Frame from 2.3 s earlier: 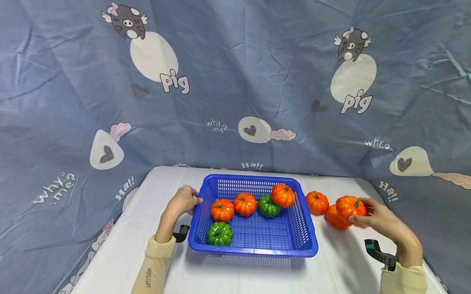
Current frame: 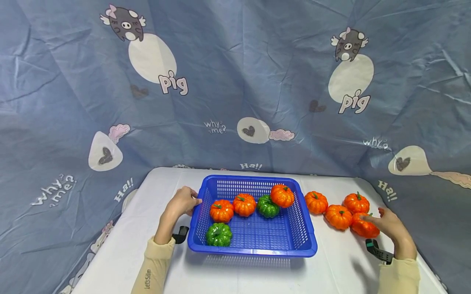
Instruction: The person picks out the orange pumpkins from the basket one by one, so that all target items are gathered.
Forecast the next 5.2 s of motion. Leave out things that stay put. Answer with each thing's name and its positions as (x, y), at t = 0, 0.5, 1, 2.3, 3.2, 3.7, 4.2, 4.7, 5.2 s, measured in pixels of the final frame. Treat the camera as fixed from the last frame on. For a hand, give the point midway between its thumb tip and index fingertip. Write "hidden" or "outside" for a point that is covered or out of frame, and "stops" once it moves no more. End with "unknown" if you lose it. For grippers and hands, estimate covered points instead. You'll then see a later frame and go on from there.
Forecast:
right hand: (366, 212) (359, 196) (328, 189) (261, 206) (241, 202) (239, 203) (239, 204) (240, 206) (248, 207)

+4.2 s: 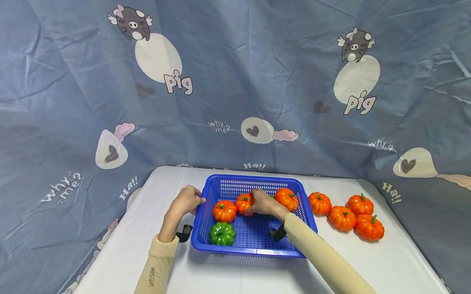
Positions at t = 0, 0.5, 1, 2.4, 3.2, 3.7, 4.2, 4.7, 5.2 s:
orange toy pumpkin: (247, 204) (248, 206) (255, 208) (321, 202) (335, 211) (323, 210) (319, 212) stops
right hand: (242, 204) (244, 206) (252, 206) (318, 200) (331, 209) (319, 211) (317, 211) (317, 211) (325, 202)

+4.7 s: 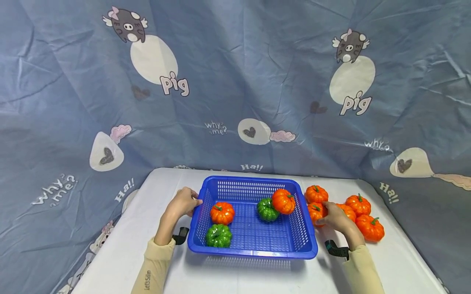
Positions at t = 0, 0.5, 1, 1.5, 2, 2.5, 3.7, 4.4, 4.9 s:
orange toy pumpkin: (222, 213) (222, 213) (222, 213) (222, 213) (222, 213) (222, 213) (222, 213) (230, 209) (244, 213)
right hand: (315, 212) (322, 202) (314, 195) (285, 206) (267, 213) (241, 205) (218, 213) (226, 208) (239, 212)

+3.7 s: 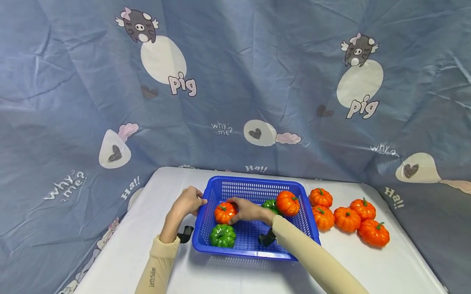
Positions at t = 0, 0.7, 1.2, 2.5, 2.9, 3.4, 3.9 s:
orange toy pumpkin: (226, 213) (235, 209) (249, 213) (330, 216) (341, 223) (341, 231) (338, 233)
right hand: (222, 213) (231, 208) (244, 212) (328, 215) (338, 221) (339, 231) (337, 231)

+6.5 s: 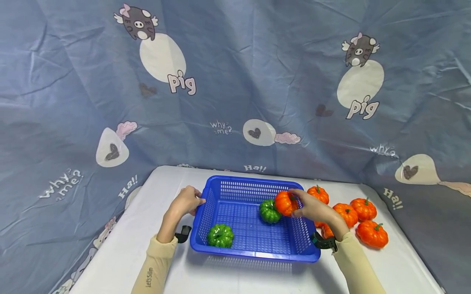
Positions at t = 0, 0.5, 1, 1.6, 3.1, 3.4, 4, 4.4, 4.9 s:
orange toy pumpkin: (286, 203) (286, 204) (280, 212) (280, 214) (276, 211) (280, 209) (305, 212) (330, 221) (361, 240)
green toy pumpkin: (270, 212) (267, 213) (257, 215) (256, 215) (252, 214) stops
right hand: (285, 202) (282, 201) (276, 207) (274, 211) (272, 208) (277, 205) (304, 209) (328, 217) (361, 239)

